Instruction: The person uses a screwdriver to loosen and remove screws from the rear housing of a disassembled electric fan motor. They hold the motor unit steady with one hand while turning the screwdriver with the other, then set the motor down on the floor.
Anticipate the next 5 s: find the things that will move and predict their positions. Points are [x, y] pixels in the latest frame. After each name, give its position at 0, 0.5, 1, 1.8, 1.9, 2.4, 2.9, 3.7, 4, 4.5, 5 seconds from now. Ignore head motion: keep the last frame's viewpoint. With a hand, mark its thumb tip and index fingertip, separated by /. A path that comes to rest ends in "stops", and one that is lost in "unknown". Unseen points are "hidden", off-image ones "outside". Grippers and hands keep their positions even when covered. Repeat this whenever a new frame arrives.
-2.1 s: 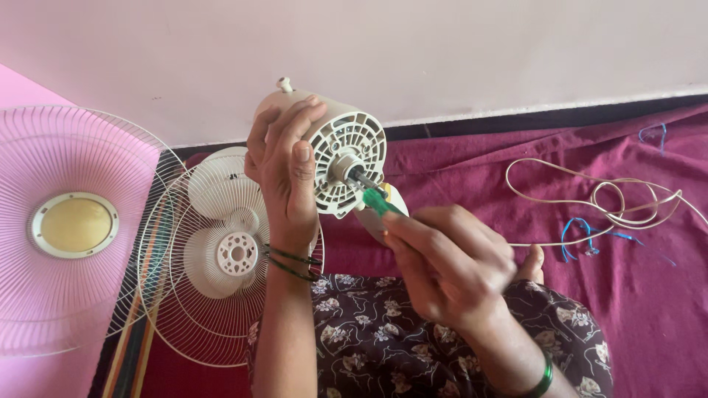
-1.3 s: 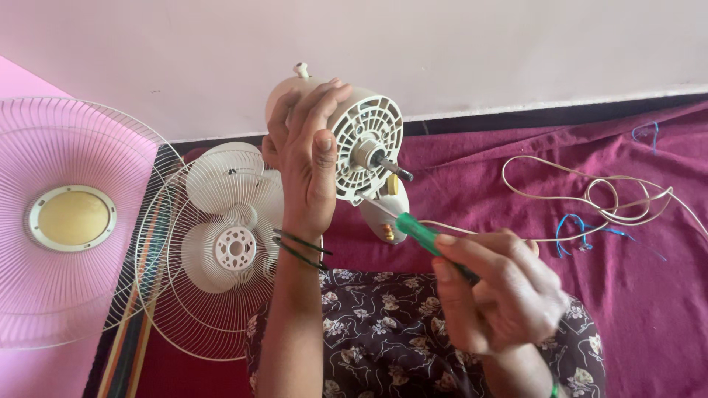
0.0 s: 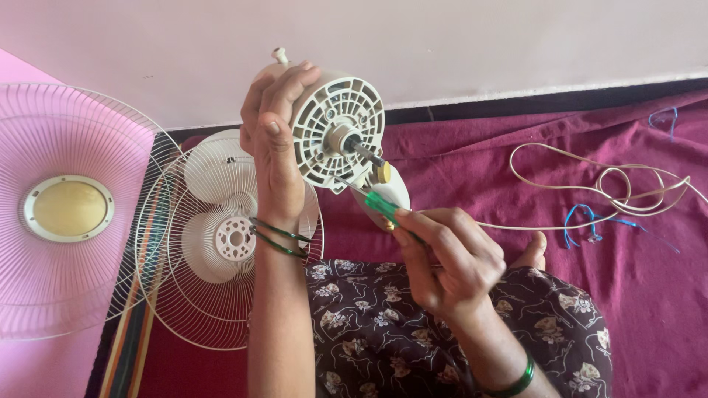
white fan motor unit: [327, 126] [332, 129] [349, 132] [347, 129] [342, 129] [320, 128] [306, 137] [344, 128] [323, 130] [315, 136] [317, 138]
green-handled screwdriver: [379, 205] [378, 206] [365, 193] [390, 192] [407, 198] [384, 187] [345, 189] [425, 195] [404, 187] [374, 181] [384, 183]
left hand: [267, 125]/[319, 78] [259, 121]/[323, 80] [291, 135]/[348, 92] [291, 127]/[347, 81] [282, 122]/[340, 80] [232, 113]/[297, 75] [219, 129]/[284, 86] [302, 109]/[332, 81] [267, 112]/[303, 87] [250, 128]/[294, 97] [250, 130]/[298, 99]
right hand: [400, 221]/[401, 209] [396, 227]/[396, 212] [377, 217]/[372, 202] [415, 199]/[416, 186] [433, 207]/[438, 192] [404, 204]/[406, 190] [358, 212]/[352, 196] [449, 209]/[455, 197] [425, 206]/[427, 191] [397, 203]/[389, 190] [407, 192]/[408, 179]

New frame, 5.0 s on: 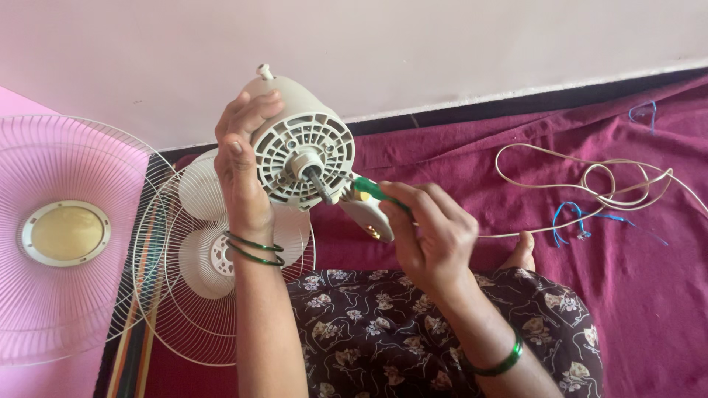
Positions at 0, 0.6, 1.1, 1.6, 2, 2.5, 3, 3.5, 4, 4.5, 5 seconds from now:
white fan motor unit: [299, 146] [305, 142] [312, 144] [310, 145] [312, 146] [315, 142] [311, 142] [313, 141] [328, 147] [341, 165] [340, 180]
green-handled screwdriver: [367, 187] [378, 178] [371, 183] [390, 182] [391, 184] [374, 161] [384, 177] [374, 159] [476, 193] [465, 215] [457, 249]
left hand: [230, 142]/[279, 108] [238, 142]/[290, 111] [254, 150]/[306, 116] [261, 147]/[310, 116] [262, 150]/[312, 117] [266, 147]/[316, 110] [257, 142]/[310, 107] [261, 144]/[314, 108] [316, 131]/[318, 121] [352, 167]/[312, 120] [342, 177]/[317, 113]
right hand: [391, 195]/[390, 182] [399, 199]/[397, 184] [378, 199]/[381, 186] [408, 199]/[418, 185] [412, 202]/[417, 190] [383, 194]/[382, 177] [403, 204]/[409, 187] [391, 196]/[396, 179] [528, 201]/[517, 195] [475, 235]/[471, 219] [465, 273]/[457, 255]

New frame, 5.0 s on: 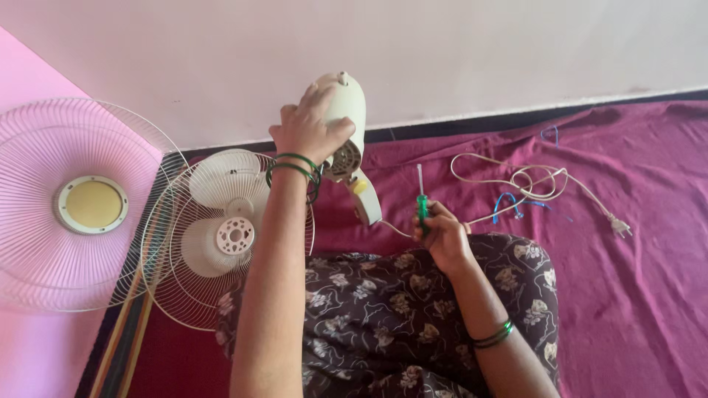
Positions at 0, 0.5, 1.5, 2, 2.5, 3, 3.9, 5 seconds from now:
white fan motor unit: [344, 135] [336, 123] [324, 129] [325, 128] [325, 129] [314, 123] [338, 136] hidden
green-handled screwdriver: [423, 203] [391, 200] [364, 175] [362, 173] [356, 172] [357, 175] [377, 177] [345, 158]
left hand: [347, 130]/[332, 87] [348, 113]/[327, 73] [333, 103]/[309, 74] [333, 101]/[307, 82] [332, 104]/[306, 88] [303, 104]/[289, 83] [345, 92]/[313, 94] unknown
right hand: [428, 221]/[423, 208] [397, 211]/[392, 202] [353, 188]/[357, 165] [365, 185]/[357, 163] [359, 170]/[360, 170] [361, 180]/[358, 168] [387, 185]/[391, 176] [348, 165]/[348, 155]

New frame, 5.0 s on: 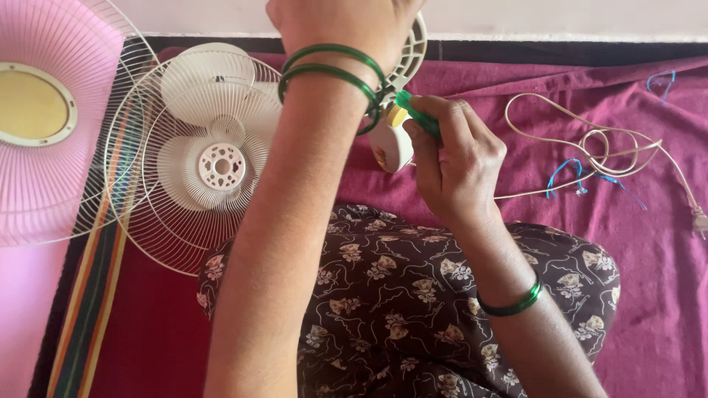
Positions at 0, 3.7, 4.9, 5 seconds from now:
white fan motor unit: hidden [402, 44] [357, 46] [356, 43]
green-handled screwdriver: [409, 105] [472, 120] [430, 145] [424, 140]
right hand: [411, 117]/[417, 100] [503, 124]/[508, 119] [417, 155]/[414, 133] [416, 154]/[409, 137]

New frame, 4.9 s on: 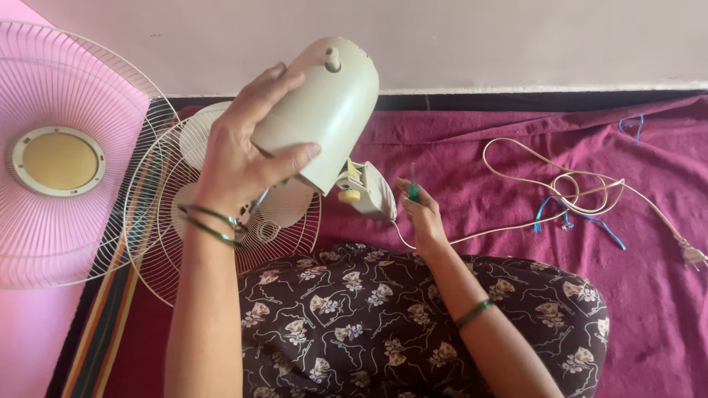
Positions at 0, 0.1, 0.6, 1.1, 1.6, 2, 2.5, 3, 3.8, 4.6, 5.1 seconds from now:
white fan motor unit: [321, 122] [321, 119] [314, 173] [288, 205] [316, 210] [370, 210] [366, 201] [370, 180] [373, 208] [376, 211] [375, 213]
green-handled screwdriver: [414, 189] [408, 184] [386, 177] [370, 174] [406, 168] [457, 162] [454, 173] [447, 176] [385, 162] [384, 167] [385, 170]
left hand: [318, 154]/[298, 79] [324, 161]/[294, 80] [291, 200]/[262, 134] [226, 203]/[219, 182] [246, 203]/[258, 195] [316, 200]/[334, 199] [316, 196]/[331, 189] [334, 174]/[326, 161] [345, 190]/[346, 180] [345, 195]/[347, 190] [348, 190]/[347, 196]
right hand: [401, 199]/[398, 179] [402, 197]/[395, 181] [380, 179]/[373, 177] [370, 181]/[370, 191] [405, 173]/[407, 179] [452, 166]/[461, 170] [450, 175]/[459, 179] [442, 180]/[450, 179] [364, 180]/[380, 160] [359, 188]/[379, 168] [364, 184]/[380, 170]

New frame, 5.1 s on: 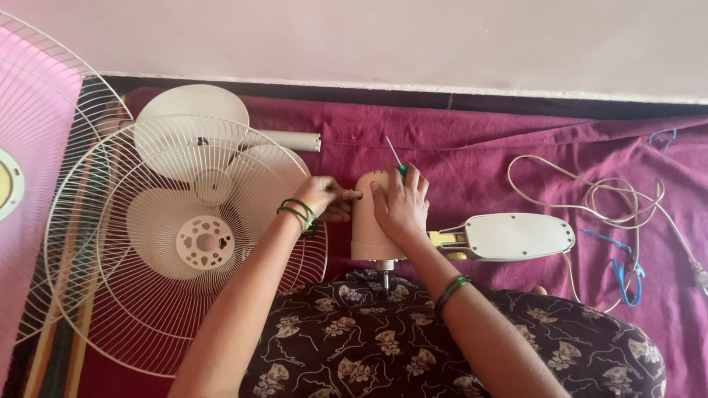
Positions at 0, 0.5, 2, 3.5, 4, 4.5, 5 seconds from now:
left hand: [350, 189]/[348, 195] [348, 191]/[351, 186] [350, 211]/[355, 188] [347, 209]/[351, 189] [358, 189]/[351, 186] [357, 192]/[350, 188] [351, 182]/[346, 193]

